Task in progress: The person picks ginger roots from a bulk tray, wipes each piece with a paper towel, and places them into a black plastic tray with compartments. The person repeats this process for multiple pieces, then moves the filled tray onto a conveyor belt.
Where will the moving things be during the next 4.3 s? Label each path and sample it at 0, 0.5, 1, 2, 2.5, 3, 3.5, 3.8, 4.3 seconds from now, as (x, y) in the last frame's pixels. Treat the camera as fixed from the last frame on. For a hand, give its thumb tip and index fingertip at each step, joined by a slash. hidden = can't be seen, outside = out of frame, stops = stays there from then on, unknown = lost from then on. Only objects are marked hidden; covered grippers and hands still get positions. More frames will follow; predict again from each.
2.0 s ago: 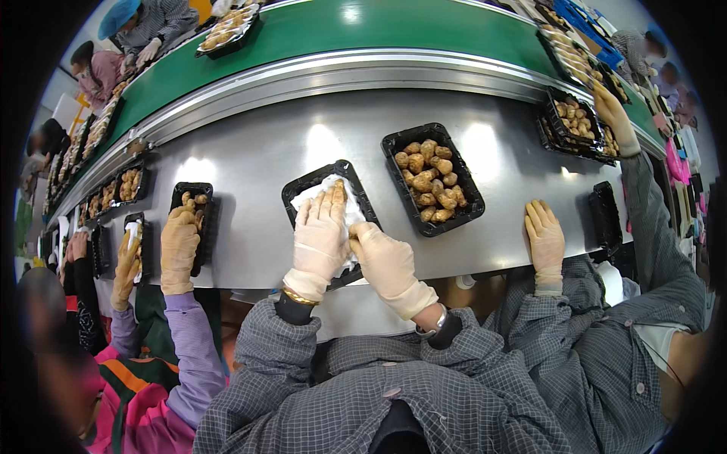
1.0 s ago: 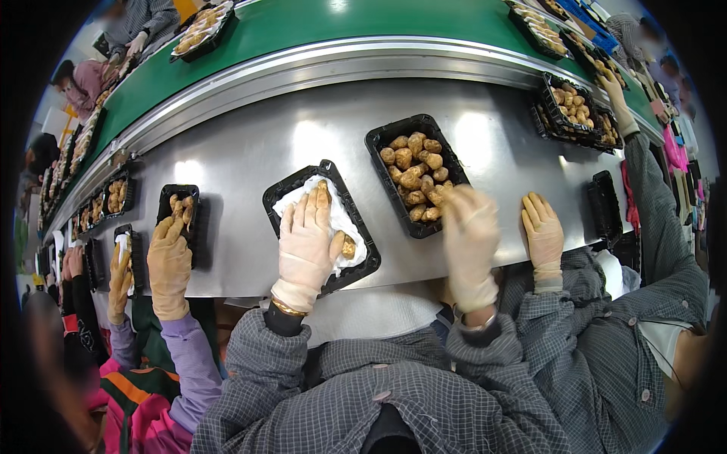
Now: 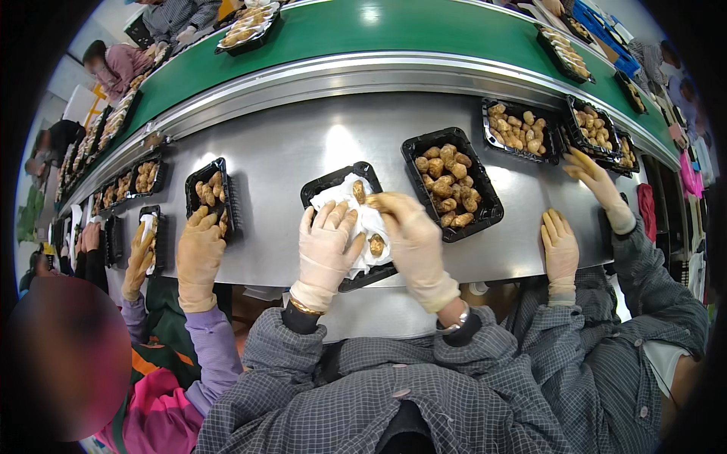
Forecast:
black bulk tray of ginger: (452, 184) (452, 184) (452, 184) (451, 183) (437, 209) stops
small ginger root: (374, 201) (353, 192) (362, 196) (362, 196) (362, 196) (362, 196) (362, 196) hidden hidden
small ginger root: hidden hidden hidden hidden (423, 179) (369, 231) (371, 231) hidden hidden
left hand: (359, 236)/(353, 213) (348, 234)/(348, 213) (357, 223)/(351, 189) (359, 222)/(354, 189) (362, 230)/(356, 196) (358, 243)/(356, 215) (353, 244)/(359, 217) (370, 231)/(366, 196) (376, 238)/(371, 199)
right hand: (384, 212)/(383, 198) (350, 206)/(352, 203) (470, 173)/(465, 155) (438, 152)/(438, 146) (424, 177)/(427, 166) (369, 238)/(376, 220) (375, 237)/(378, 237) (389, 235)/(384, 229) (459, 196)/(459, 180)

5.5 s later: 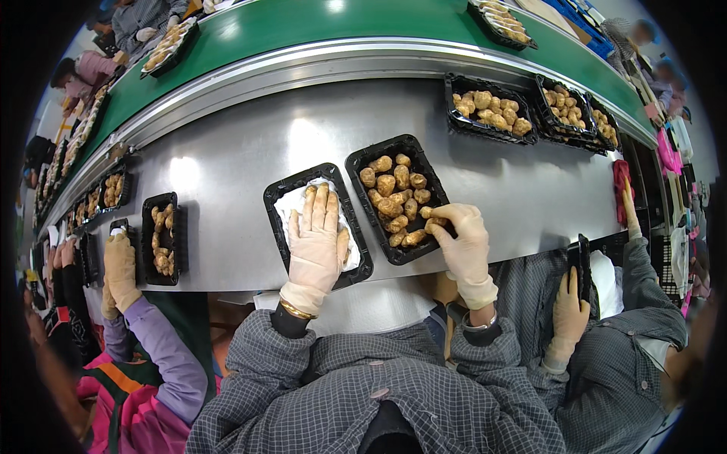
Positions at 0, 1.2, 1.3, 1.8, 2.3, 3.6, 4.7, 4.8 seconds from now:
left hand: (340, 231)/(332, 193) (343, 230)/(333, 192) (343, 231)/(333, 192) (347, 230)/(333, 194) (344, 230)/(332, 193) (320, 246)/(317, 223) stops
right hand: (434, 225)/(436, 210) (392, 216)/(402, 196) (390, 210)/(399, 190) (397, 219)/(405, 215) (402, 212)/(411, 192) (377, 226)/(370, 208) (429, 220)/(436, 206) (437, 218)/(442, 208)

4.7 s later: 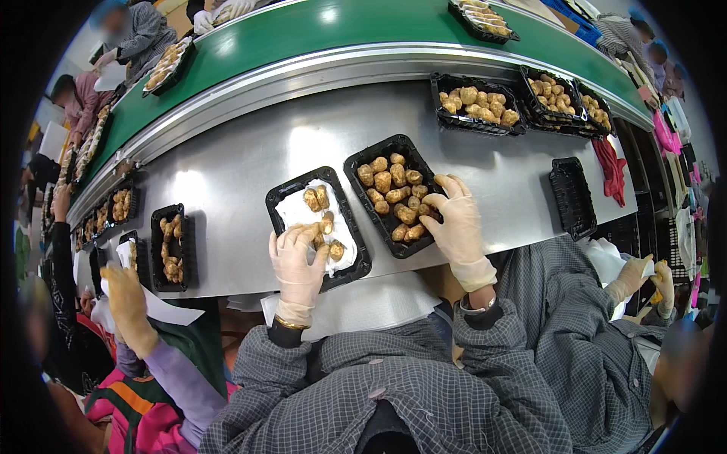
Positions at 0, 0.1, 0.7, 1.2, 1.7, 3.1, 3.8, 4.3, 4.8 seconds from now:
small ginger root: hidden hidden hidden hidden (418, 184) (322, 227) (327, 240) stops
small ginger root: hidden hidden hidden hidden hidden hidden hidden (369, 223) (300, 224)
left hand: (324, 250)/(318, 228) (324, 250)/(317, 229) (325, 250)/(318, 229) (325, 252)/(318, 233) (325, 250)/(318, 230) (323, 252)/(313, 236) (323, 252)/(323, 238) (316, 252)/(316, 236) (306, 226)/(299, 204)
right hand: (425, 215)/(430, 201) (432, 213)/(436, 203) (429, 209)/(433, 197) (449, 192)/(454, 169) (423, 187)/(425, 177) (324, 236)/(327, 224) (343, 231)/(347, 197) (365, 236)/(356, 208) (336, 239)/(334, 217)

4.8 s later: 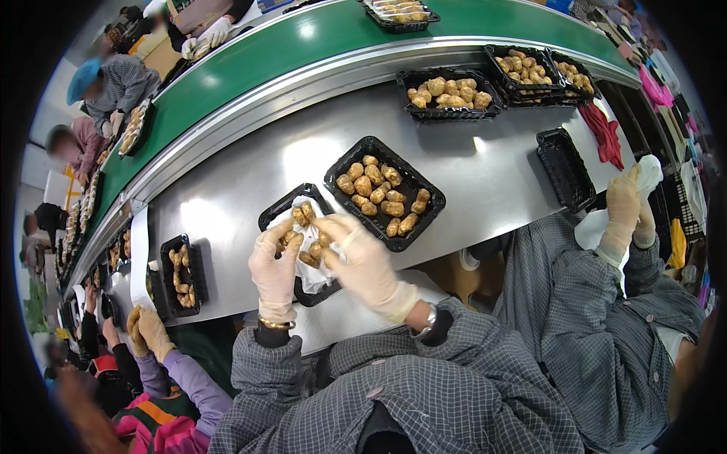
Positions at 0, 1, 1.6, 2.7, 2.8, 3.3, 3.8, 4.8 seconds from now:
left hand: (298, 239)/(289, 220) (304, 240)/(302, 232) (334, 301)/(329, 274) (337, 293)/(327, 275) (338, 293)/(326, 277) (327, 288)/(313, 271) (334, 230)/(313, 199) (333, 237)/(313, 201)
right hand: (326, 249)/(321, 227) (366, 202)/(360, 199) (368, 197)/(359, 192) (324, 264)/(317, 255) (326, 266)/(320, 259) (327, 267)/(325, 261) (399, 241)/(401, 235) (391, 269)/(398, 236)

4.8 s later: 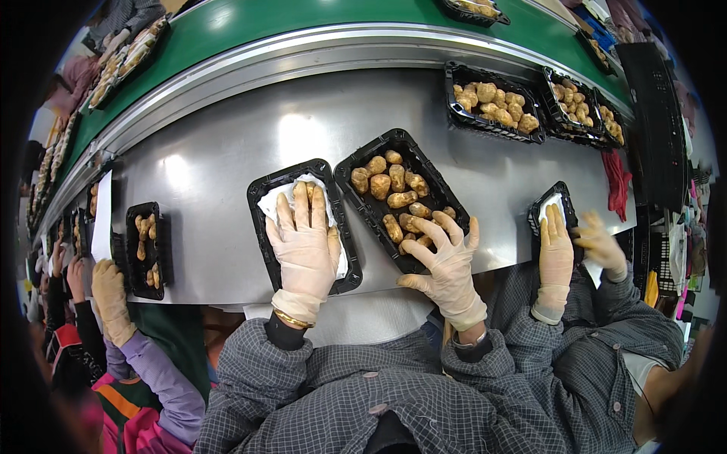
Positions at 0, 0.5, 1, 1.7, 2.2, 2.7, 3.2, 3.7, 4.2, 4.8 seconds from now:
right hand: (393, 284)/(406, 248) (391, 259)/(400, 215) (377, 222)/(385, 181) (371, 222)/(378, 182) (385, 161)/(387, 164) (380, 156)/(383, 152) (342, 193)/(345, 177) (317, 212)/(320, 194) (333, 233)/(336, 225) (331, 242)/(334, 232)

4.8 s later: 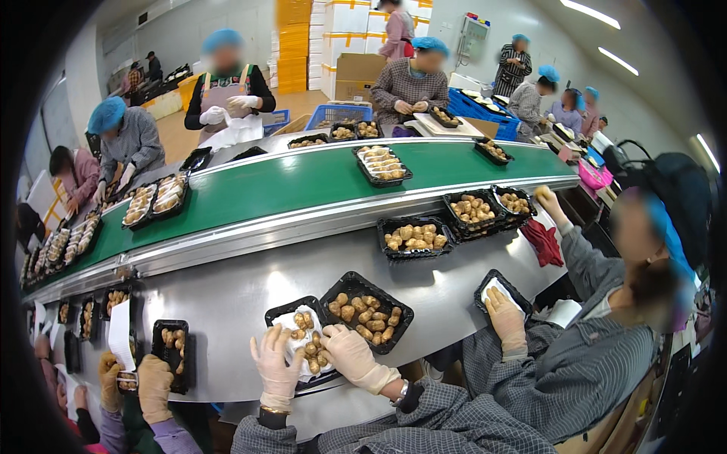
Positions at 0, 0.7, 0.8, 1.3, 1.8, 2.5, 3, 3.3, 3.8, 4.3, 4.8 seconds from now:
long white paper towel: hidden hidden hidden hidden hidden (337, 406) (354, 387) (325, 366) (316, 369) (301, 352) (262, 239)
left hand: (302, 352)/(291, 334) (290, 347)/(290, 337) (290, 346)/(291, 335) (312, 330)/(305, 305) (325, 333)/(316, 310) (319, 334)/(307, 312) (334, 370)/(347, 356) (321, 340)/(320, 326) (291, 333)/(300, 310) (290, 296)/(285, 291) (224, 228)/(232, 214)
right hand: (324, 350)/(326, 343) (329, 371)/(333, 366) (330, 375)/(335, 368) (333, 386)/(332, 377) (342, 384)/(339, 374) (384, 398)/(380, 390) (357, 438)/(342, 425) (341, 428)/(332, 420) (339, 338)/(332, 335) (310, 288)/(305, 286) (273, 223)/(266, 213)

